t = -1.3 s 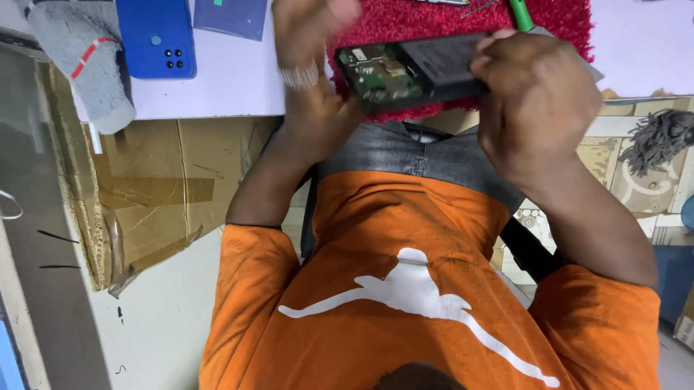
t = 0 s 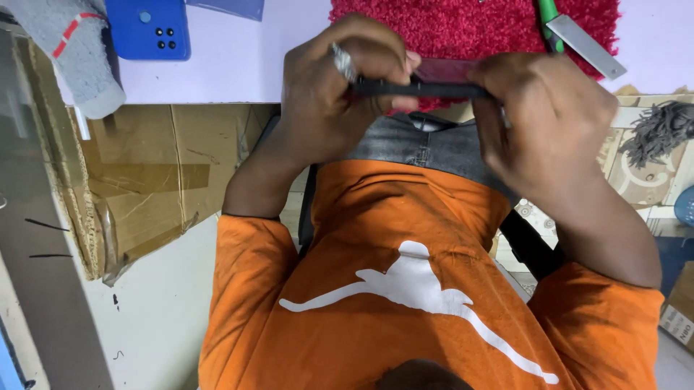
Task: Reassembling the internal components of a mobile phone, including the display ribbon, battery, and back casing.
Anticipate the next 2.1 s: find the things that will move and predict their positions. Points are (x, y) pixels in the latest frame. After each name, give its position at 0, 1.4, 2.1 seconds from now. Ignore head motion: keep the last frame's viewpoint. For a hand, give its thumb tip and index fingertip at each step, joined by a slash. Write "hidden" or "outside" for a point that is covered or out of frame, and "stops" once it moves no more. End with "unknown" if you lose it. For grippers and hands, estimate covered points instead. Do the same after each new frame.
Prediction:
left hand: (421, 97)/(401, 77) (409, 65)/(393, 51) (411, 70)/(394, 56)
right hand: (496, 69)/(489, 79) (450, 63)/(433, 67) (451, 73)/(430, 76)

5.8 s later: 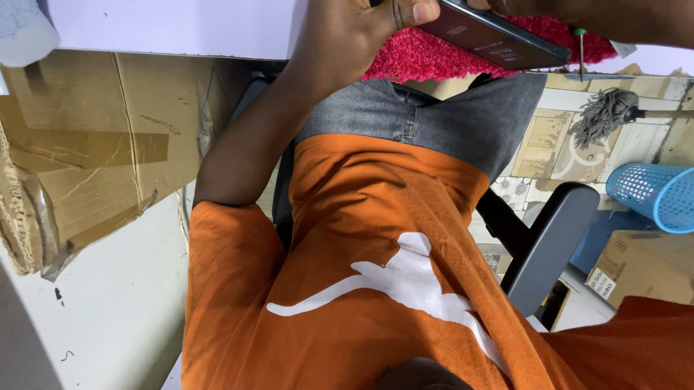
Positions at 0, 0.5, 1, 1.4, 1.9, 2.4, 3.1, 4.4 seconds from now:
opened black Tecno phone: hidden hidden (437, 23) (434, 36) (430, 21) (430, 21) (392, 15) (390, 7)

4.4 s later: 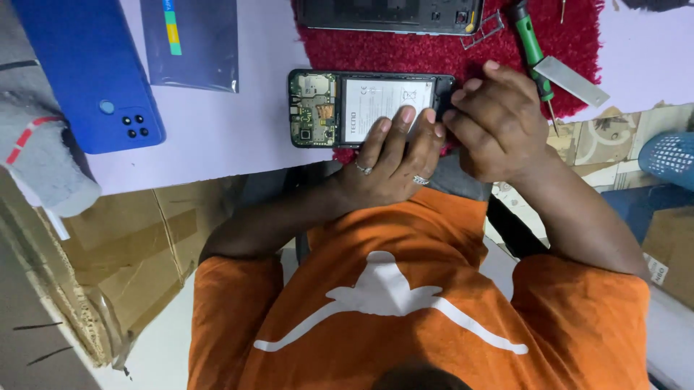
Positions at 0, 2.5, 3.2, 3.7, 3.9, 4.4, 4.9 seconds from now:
opened black Tecno phone: (372, 109) (432, 98) stops
black plastic motherboard cover: (657, 4) (653, 52) (272, 148) (279, 138) (289, 138) (388, 207) (378, 200)
left hand: (444, 143)/(441, 124) (376, 207)/(369, 180) (261, 161)/(255, 148) (263, 147)/(259, 136) (275, 147)/(269, 137) (364, 223)/(370, 206) (367, 197)/(361, 201)
right hand: (449, 127)/(446, 115) (641, 82)/(631, 61) (391, 147)/(376, 141) (402, 118)/(403, 120) (414, 128)/(414, 103) (399, 124)/(403, 118) (418, 120)/(415, 111)

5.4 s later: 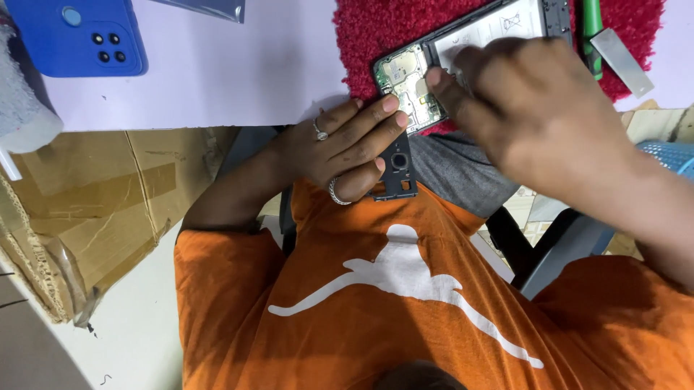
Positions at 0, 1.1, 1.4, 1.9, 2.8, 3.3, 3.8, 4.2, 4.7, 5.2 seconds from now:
black plastic motherboard cover: (394, 168) (391, 165) (392, 166) (402, 108) (402, 69) (411, 98) (421, 96) (417, 94) stops
left hand: (379, 161)/(376, 162) (372, 162)/(375, 161) (371, 162)/(375, 160) (380, 118)/(364, 123) (392, 89)/(395, 87) (399, 118)/(407, 103) (409, 124)/(413, 107) (396, 102)/(407, 90) (389, 102)/(399, 81) (406, 157)/(405, 84)
right hand: (464, 94)/(445, 78) (449, 99)/(440, 79) (439, 82)/(458, 95) (518, 133)/(493, 128) (502, 146)/(497, 139) (499, 115)/(489, 109) (457, 135)/(462, 118) (429, 132)/(429, 121) (415, 138)/(425, 116) (404, 147)/(424, 114)

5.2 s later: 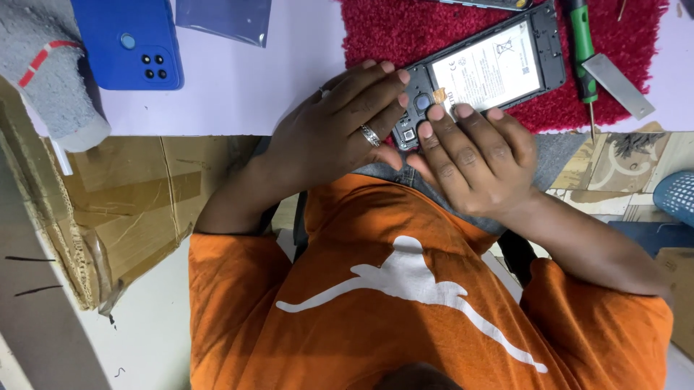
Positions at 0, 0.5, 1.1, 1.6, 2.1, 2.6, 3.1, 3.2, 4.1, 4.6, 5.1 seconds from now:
left hand: (406, 168)/(405, 99) (414, 162)/(407, 101) (416, 168)/(404, 94) (421, 168)/(406, 81) (419, 182)/(391, 78) (414, 179)/(389, 68) (410, 179)/(397, 73) (411, 175)/(407, 85) (417, 107)/(411, 91) stops
right hand: (403, 156)/(421, 126) (407, 158)/(425, 129) (410, 162)/(419, 132) (412, 159)/(435, 122) (417, 131)/(421, 133) (414, 129)/(414, 131) (411, 131)/(410, 130) (410, 130)/(409, 128) (436, 133)/(435, 135) (423, 150)/(421, 146) (424, 146)/(416, 145)

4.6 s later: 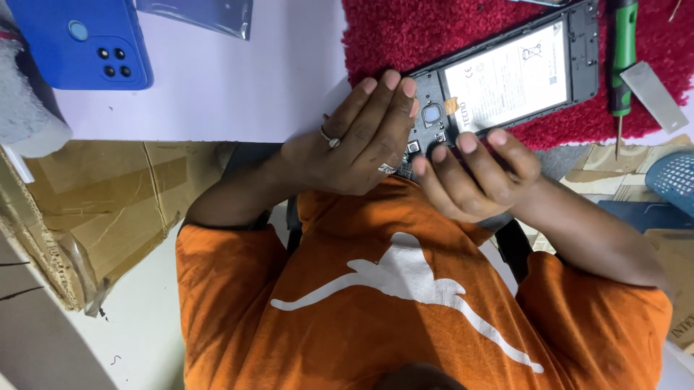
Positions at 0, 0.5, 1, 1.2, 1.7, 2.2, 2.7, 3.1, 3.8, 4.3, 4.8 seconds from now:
opened black Tecno phone: (494, 85) (495, 83) (500, 82) (499, 79) (490, 95) (481, 112) (502, 199) (533, 225) (534, 239) (532, 237) (518, 235)
black plastic motherboard cover: (425, 116) (424, 114) (427, 113) (427, 111) (425, 113) (420, 104) (506, 158) (561, 198) (547, 225) (545, 224) (539, 206)
left hand: (418, 112)/(416, 99) (419, 106)/(415, 96) (414, 117)/(421, 97) (417, 112)/(417, 97) (409, 111)/(420, 101) (411, 213)/(407, 184) (468, 211)/(463, 160) (504, 220)/(524, 164) (502, 239)/(517, 206) (500, 239)/(517, 205) (513, 227)/(523, 186)
right hand: (424, 156)/(423, 154) (426, 154)/(417, 153) (432, 139)/(434, 140) (433, 138)/(432, 141) (484, 155)/(484, 20) (453, 166)/(484, 60) (453, 221)/(559, 166) (570, 236)/(651, 187) (543, 233)/(555, 212) (542, 229)/(555, 218) (548, 221)/(579, 169)

